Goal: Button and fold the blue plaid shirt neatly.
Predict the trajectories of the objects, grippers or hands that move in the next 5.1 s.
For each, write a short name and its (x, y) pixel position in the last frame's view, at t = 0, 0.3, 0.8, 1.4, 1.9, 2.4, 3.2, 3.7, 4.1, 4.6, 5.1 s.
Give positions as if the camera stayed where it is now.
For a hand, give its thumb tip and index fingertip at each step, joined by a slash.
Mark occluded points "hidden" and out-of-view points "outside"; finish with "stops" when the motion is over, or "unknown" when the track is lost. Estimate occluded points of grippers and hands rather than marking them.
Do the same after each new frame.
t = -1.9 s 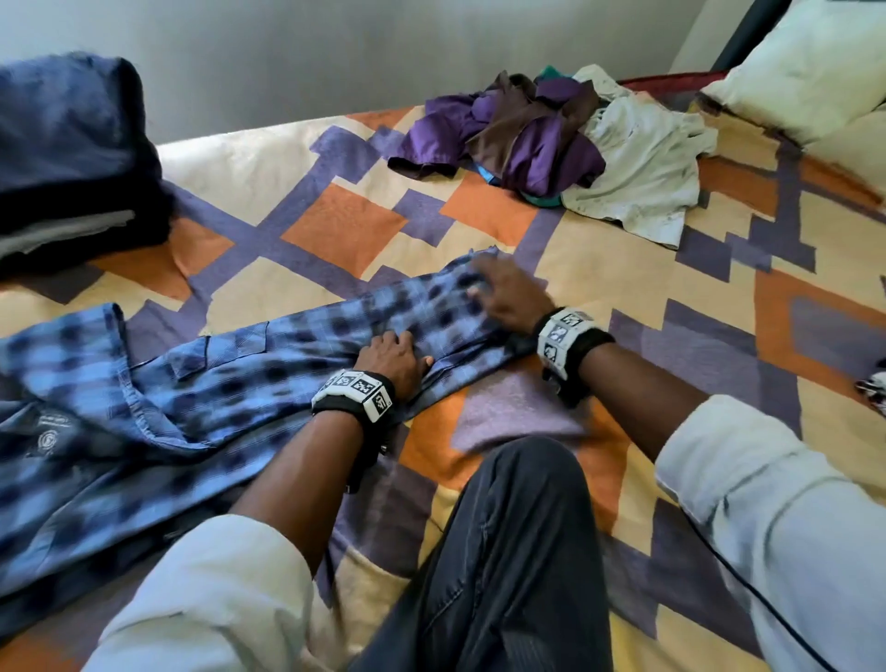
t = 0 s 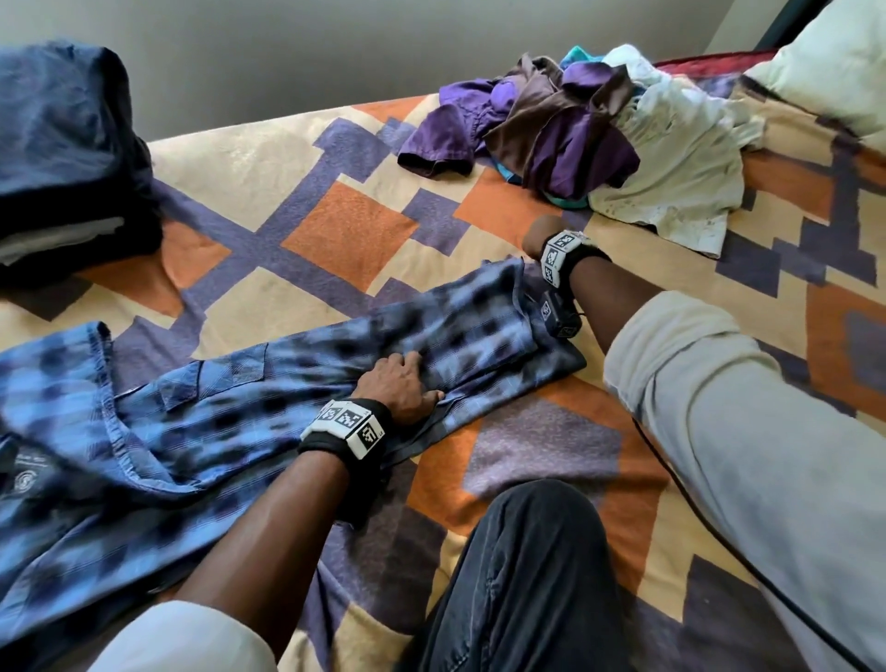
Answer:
blue plaid shirt: (235, 423) (231, 425) (180, 455) (259, 423) (220, 467) (192, 513) (216, 472) (245, 449) (244, 449) (216, 440) (240, 440)
left hand: (443, 391)/(414, 366) (443, 391)/(414, 366) (280, 402)/(279, 408) (70, 533)/(53, 487) (53, 539)/(46, 508) outside outside (85, 513)/(77, 471) (123, 502)/(81, 452) (314, 469)/(270, 397) (313, 469)/(267, 395)
right hand: (520, 235)/(526, 228) (480, 293)/(489, 295) (419, 320)/(427, 305) (38, 373)/(61, 359) outside outside/(13, 637) (156, 414)/(161, 409) (163, 497)/(185, 426) (305, 398)/(349, 342) (450, 340)/(484, 306) (347, 389)/(368, 336)

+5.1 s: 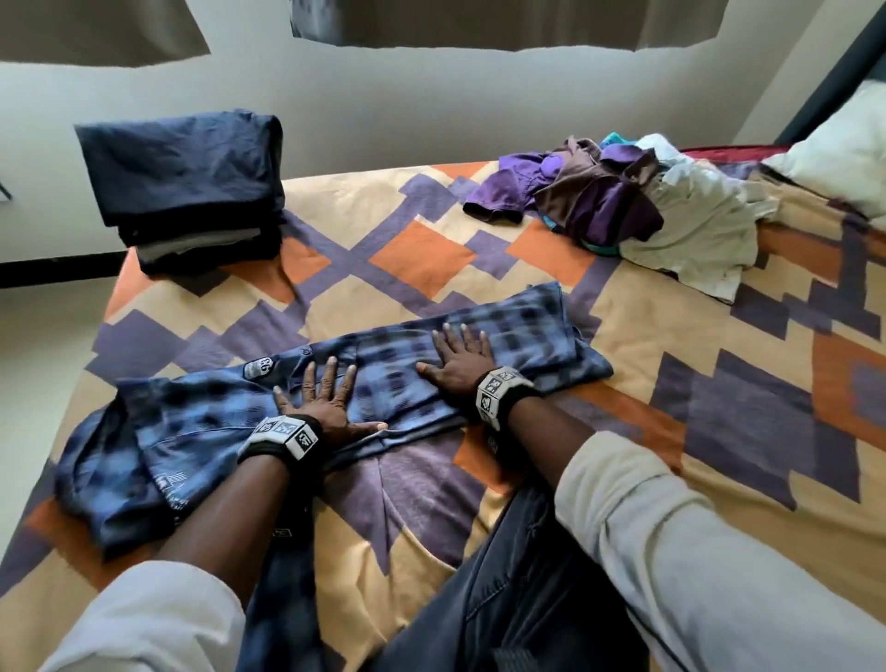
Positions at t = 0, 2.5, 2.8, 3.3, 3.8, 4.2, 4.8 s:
blue plaid shirt: (332, 395) (351, 398) (360, 394) (356, 392) (361, 397) (362, 394) (367, 389)
left hand: (386, 423)/(354, 366) (231, 364)/(231, 381) (245, 345)/(241, 356) (253, 346)/(239, 344) (361, 422)/(332, 367) (254, 388)/(246, 363) (195, 416)/(180, 399)
right hand: (418, 366)/(435, 331) (543, 323)/(541, 321) (538, 329)/(541, 316) (558, 313)/(569, 308) (422, 383)/(443, 340) (377, 383)/(384, 341) (260, 461)/(263, 410)

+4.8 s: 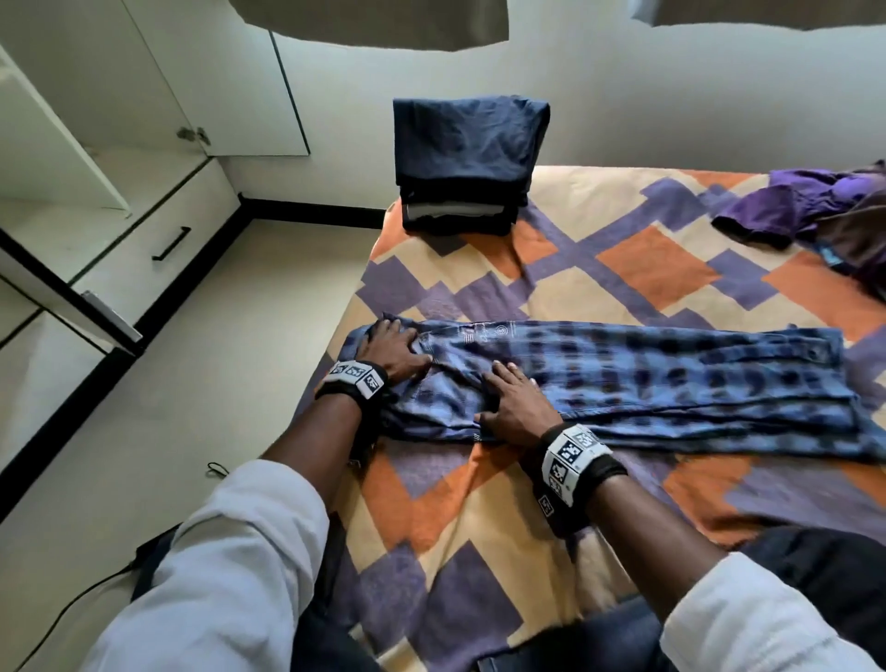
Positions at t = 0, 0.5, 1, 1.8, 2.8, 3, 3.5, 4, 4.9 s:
blue plaid shirt: (581, 381) (598, 379) (575, 382) (541, 383) (502, 379) (508, 383) (511, 386) (509, 380) (493, 374)
left hand: (429, 355)/(415, 337) (417, 336)/(408, 320) (600, 343)/(585, 325) (716, 431)/(718, 376) (568, 360)/(555, 355) (537, 342)/(524, 351) (554, 375)/(543, 376) (547, 319)/(529, 345) (522, 316)/(516, 319)
right hand: (475, 411)/(483, 368) (526, 378)/(531, 372) (826, 403)/(813, 423) (796, 377)/(786, 387) (642, 390)/(637, 384) (607, 399)/(594, 396) (597, 391)/(584, 381) (630, 346)/(617, 340) (656, 330)/(656, 313)

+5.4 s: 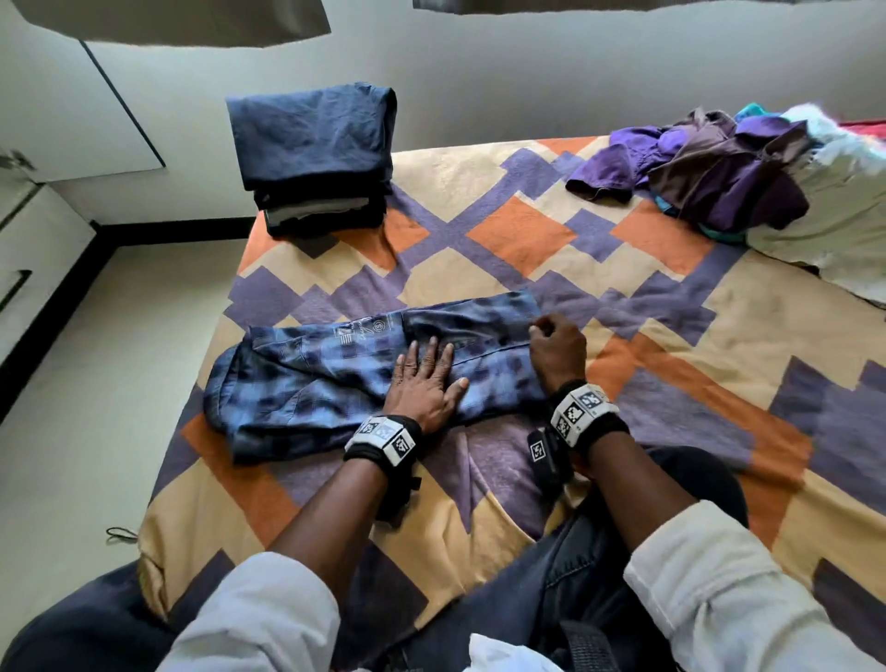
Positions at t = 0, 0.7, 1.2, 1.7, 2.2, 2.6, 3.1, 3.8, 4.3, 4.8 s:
blue plaid shirt: (377, 377) (378, 372) (373, 368) (378, 371) (382, 374) (295, 406) (288, 378) (315, 382) (314, 381) (298, 343)
left hand: (462, 381)/(448, 345) (464, 382)/(438, 339) (461, 340)/(439, 315) (458, 383)/(446, 345) (387, 332)/(389, 345) (279, 296)/(319, 324) (246, 382)/(251, 385) (312, 390)/(288, 357) (308, 388)/(285, 356) (269, 361)/(274, 368)
right hand: (535, 331)/(531, 336) (520, 291)/(522, 283) (510, 347)/(503, 340) (527, 352)/(545, 349) (513, 338)/(517, 334) (307, 334)/(314, 338) (300, 382)/(309, 352) (332, 379)/(341, 340) (340, 365)/(356, 372) (317, 320)/(328, 302)

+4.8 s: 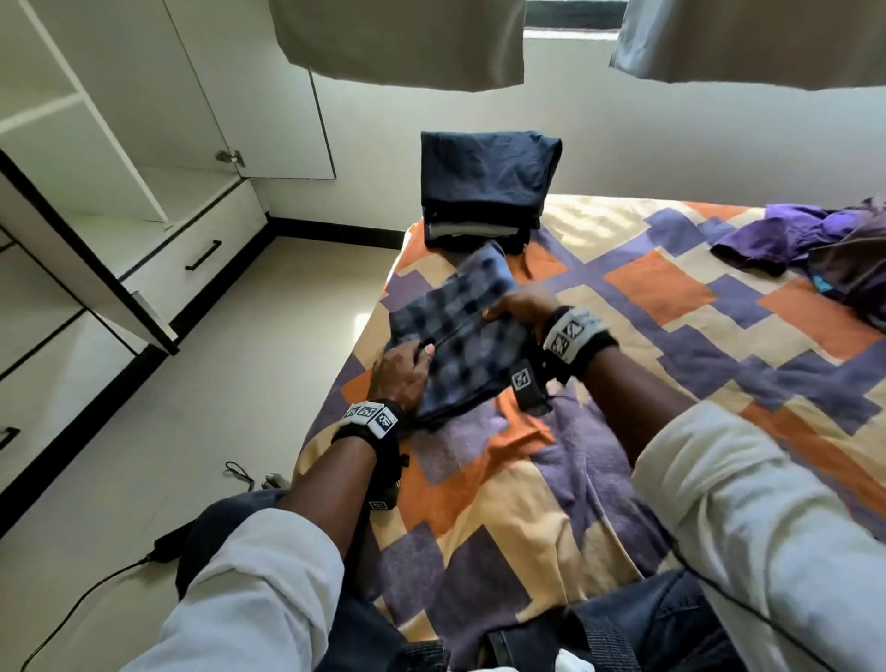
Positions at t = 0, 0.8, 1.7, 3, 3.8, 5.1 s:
blue plaid shirt: (457, 337) (515, 396) (512, 402) (515, 405) (517, 406) (612, 232)
left hand: (430, 346)/(426, 354) (424, 374)/(426, 402) (496, 358)/(481, 368) (466, 348)/(453, 357) (505, 376)/(501, 367) (596, 210)/(590, 201)
right hand: (483, 320)/(493, 307) (491, 438)/(500, 438) (524, 366)/(530, 372) (582, 356)/(582, 363) (541, 401)/(554, 408) (640, 232)/(642, 229)

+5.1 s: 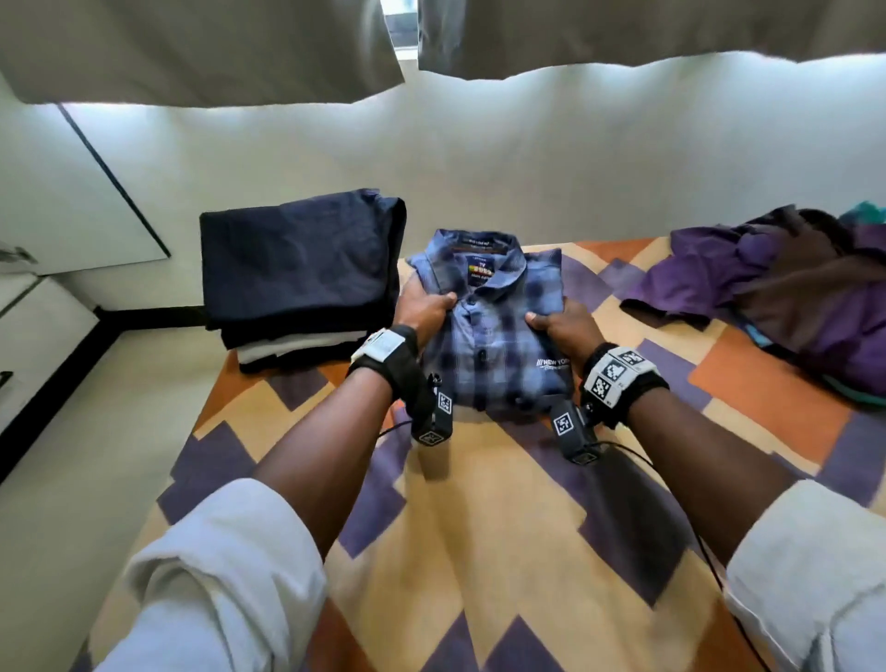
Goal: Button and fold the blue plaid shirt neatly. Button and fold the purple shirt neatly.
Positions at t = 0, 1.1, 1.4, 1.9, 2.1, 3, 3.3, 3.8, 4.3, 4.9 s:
blue plaid shirt: (487, 321) (467, 299) (467, 299) (467, 299) (467, 299) (467, 299) (467, 299) (467, 299) hidden hidden
purple shirt with brown lining: (775, 291) (775, 291) (775, 291) (754, 393) (678, 487) outside outside outside (460, 553) (391, 328)
left hand: (457, 299)/(449, 283) (604, 448)/(590, 369) (623, 482)/(622, 406) (606, 480)/(593, 475) (527, 663)/(545, 632) outside/(424, 662) outside (459, 643)/(501, 589) unknown
right hand: (524, 317)/(527, 309) (618, 377)/(635, 348) (797, 366)/(805, 350) (604, 575)/(590, 556) outside outside outside outside unknown

